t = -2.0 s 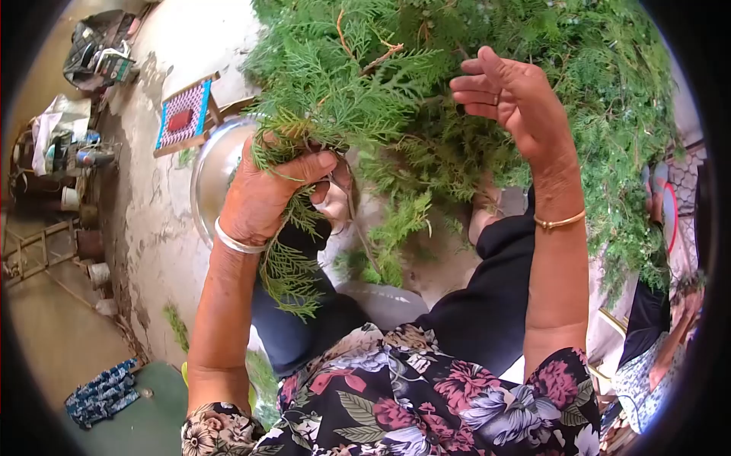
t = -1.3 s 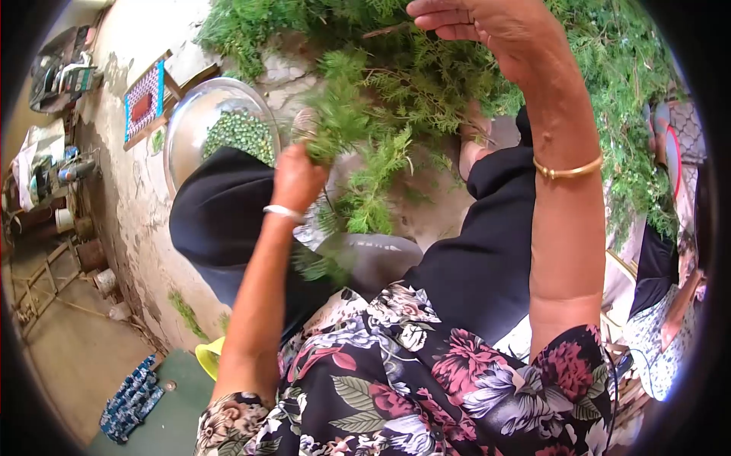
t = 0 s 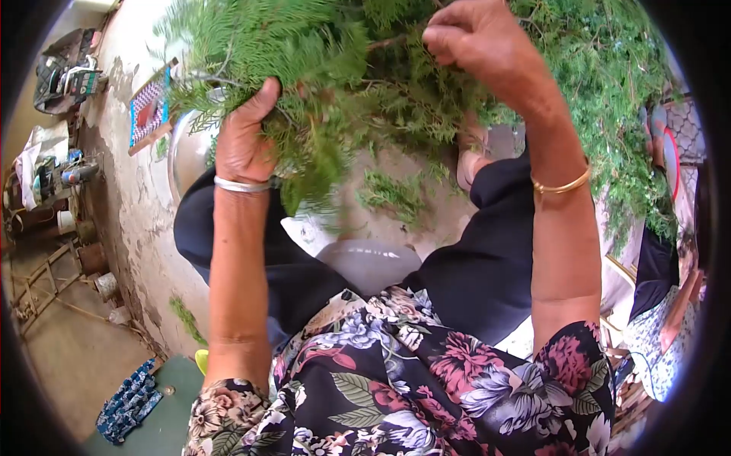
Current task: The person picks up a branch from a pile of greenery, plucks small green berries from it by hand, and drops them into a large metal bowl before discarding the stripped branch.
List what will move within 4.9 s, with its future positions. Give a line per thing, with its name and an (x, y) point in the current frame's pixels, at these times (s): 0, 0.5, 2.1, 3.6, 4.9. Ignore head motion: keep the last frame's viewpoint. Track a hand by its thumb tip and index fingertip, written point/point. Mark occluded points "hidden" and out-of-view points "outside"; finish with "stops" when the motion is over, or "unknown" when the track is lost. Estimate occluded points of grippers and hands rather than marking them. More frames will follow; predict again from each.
leafy cypress sprig bunch: (280, 80) (371, 204) (187, 330) hidden hidden
bushy cypress branch: (409, 103) (409, 103) (409, 103) (399, 109) outside
left hand: (284, 86)/(300, 72) (388, 207)/(393, 191) (201, 365)/(190, 362) (464, 139)/(444, 124) (377, 35)/(389, 20)
right hand: (437, 28)/(440, 34) (467, 24)/(475, 45) (401, 33)/(410, 30) (503, 1)/(510, 11) outside

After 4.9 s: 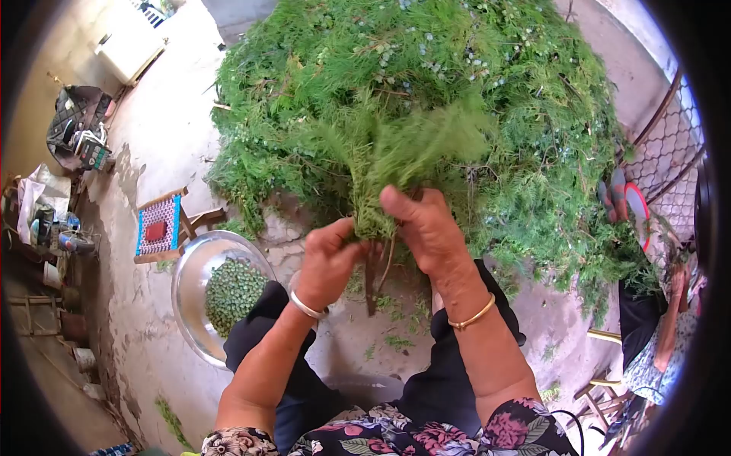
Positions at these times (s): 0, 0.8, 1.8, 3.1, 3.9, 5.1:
bushy cypress branch: (388, 160) (374, 159) (365, 193) (343, 210) (323, 207) (363, 211)
handful of small green berries: hidden hidden (258, 190) hidden (283, 254) hidden
left hand: (363, 246)/(372, 233) (352, 249)/(357, 232) (260, 195)/(258, 194) (327, 234)/(318, 232) (293, 232)/(286, 214) (288, 257)/(296, 259)
right hand: (390, 187)/(378, 183) (407, 225)/(403, 217) (449, 240)/(435, 216) (398, 231)/(394, 209) (391, 223)/(393, 197) (412, 217)/(405, 205)

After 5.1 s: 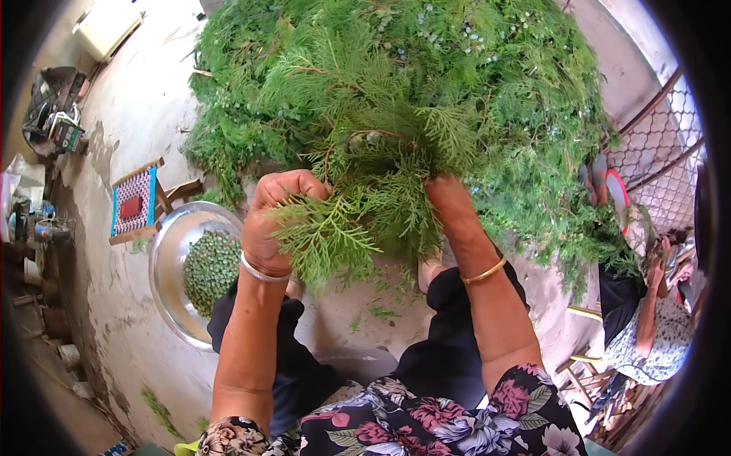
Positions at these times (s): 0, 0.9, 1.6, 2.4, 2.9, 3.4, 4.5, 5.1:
bushy cypress branch: (377, 165) (369, 139) (363, 172) (365, 180) (373, 170) (378, 171) (366, 189) (375, 187)
left hand: (296, 215)/(302, 218) (338, 193)/(329, 183) (322, 178)/(314, 155) (328, 183)/(319, 169) (310, 166)/(318, 168) (264, 166)/(277, 169) (327, 193)/(335, 186) (230, 150)/(242, 158)
right hand: (416, 178)/(410, 166) (393, 155)/(393, 145) (378, 193)/(382, 174) (436, 220)/(402, 207) (414, 206)/(398, 185) (409, 192)/(413, 181) (409, 200)/(407, 186) (414, 198)/(407, 181)

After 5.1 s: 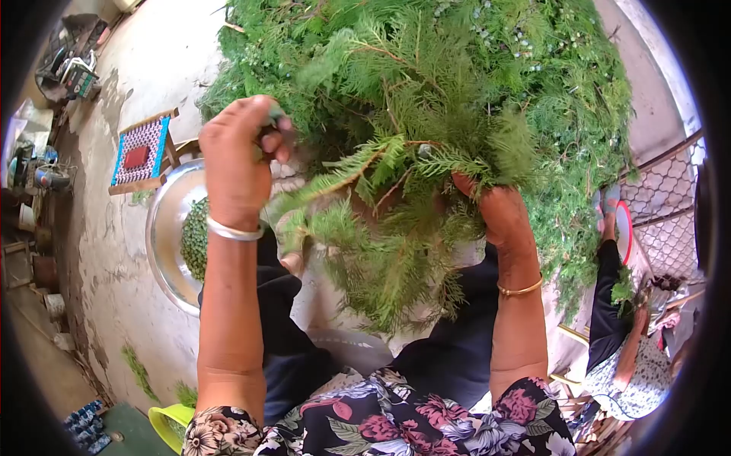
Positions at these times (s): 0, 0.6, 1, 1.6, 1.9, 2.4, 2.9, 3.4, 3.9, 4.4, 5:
bushy cypress branch: (417, 171) (405, 172) (409, 176) (420, 173) (440, 162) (455, 162) (388, 142) (257, 216) (107, 409) hidden hidden
handful of small green berries: (274, 120) hidden hidden (152, 180) hidden hidden hidden hidden hidden hidden hidden
left hand: (273, 101)/(284, 113) (380, 178)/(375, 160) (380, 180)/(382, 166) (143, 159)/(152, 158) (145, 238)/(130, 233) (373, 285)/(352, 233) (323, 253)/(315, 220) (152, 294)/(155, 253) (134, 425)/(132, 425) (121, 382)/(122, 381) (437, 142)/(427, 130)
right hand: (456, 191)/(451, 171) (442, 200)/(420, 172) (431, 198)/(423, 173) (492, 123)/(471, 126) (507, 127)/(475, 144) (497, 141)/(454, 150) (503, 203)/(462, 167) (511, 175)/(462, 166) (454, 153)/(432, 157) (511, 128)/(495, 131) (441, 193)/(439, 191)

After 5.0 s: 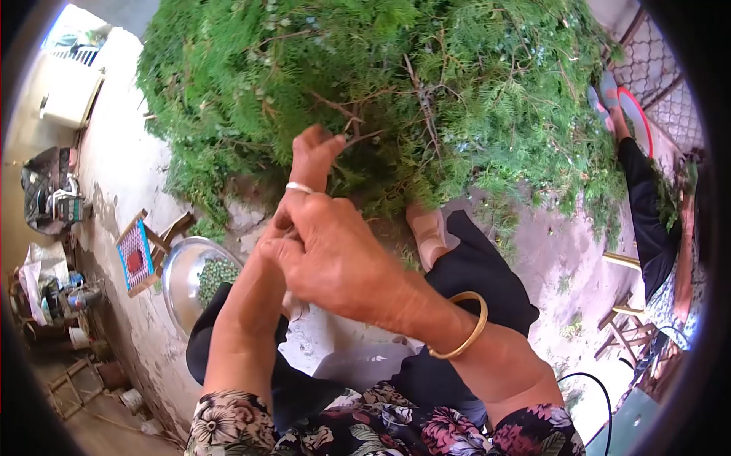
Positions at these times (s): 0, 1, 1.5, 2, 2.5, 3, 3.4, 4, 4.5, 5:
cypress branch with thick woody stem: (291, 85) (199, 110) (186, 219) (245, 102) (326, 116) (273, 109) (229, 135) (158, 218) (195, 206) (252, 190)
left hand: (342, 139)/(332, 128) (212, 183)/(215, 194) (251, 371)/(251, 369) (261, 295)/(251, 292) (275, 259)/(309, 283) (232, 242)/(245, 255) (150, 236)/(151, 227) (133, 266)/(125, 238) (153, 254)/(157, 219) (165, 234)/(158, 227)
right hand: (280, 243)/(291, 233) (274, 200)/(291, 193) (257, 269)/(278, 247) (193, 179)/(196, 180) (315, 98)/(316, 96) (256, 129)/(269, 163) (222, 184)/(248, 214) (242, 191)/(194, 154) (230, 217)/(259, 210) (277, 197)/(297, 169)

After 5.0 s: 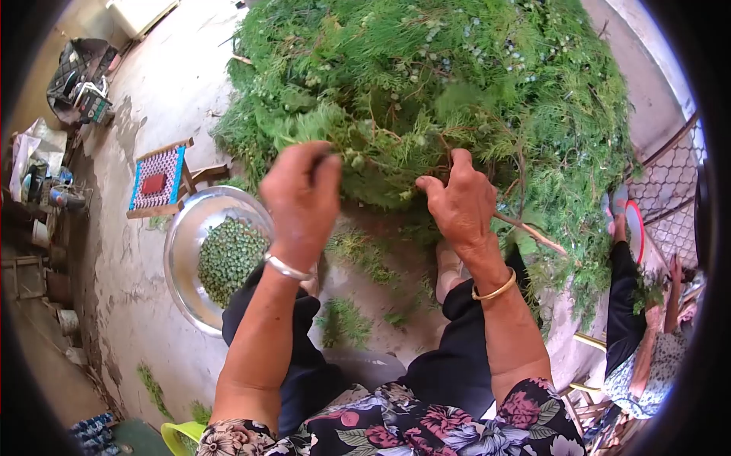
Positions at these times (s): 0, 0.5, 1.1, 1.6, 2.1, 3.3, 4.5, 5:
cypress branch with thick woody stem: (405, 165) (400, 190) (406, 189) (412, 197) (433, 192) (406, 165) (422, 200) (421, 212)
handful of small green berries: hidden hidden (359, 174) (348, 164) hidden hidden (344, 183) hidden
left hand: (329, 157)/(326, 147) (383, 187)/(375, 171) (351, 146)/(361, 161) (334, 149)/(340, 147) (347, 173)/(341, 167) (410, 212)/(401, 196) (345, 139)/(363, 129) (417, 174)/(403, 162)
right hand: (426, 180)/(452, 167) (408, 214)/(429, 197) (415, 215)/(440, 195) (425, 211)/(448, 199) (430, 208)/(456, 195) (429, 187)/(444, 180) (445, 210)/(448, 201) (415, 228)/(415, 216)

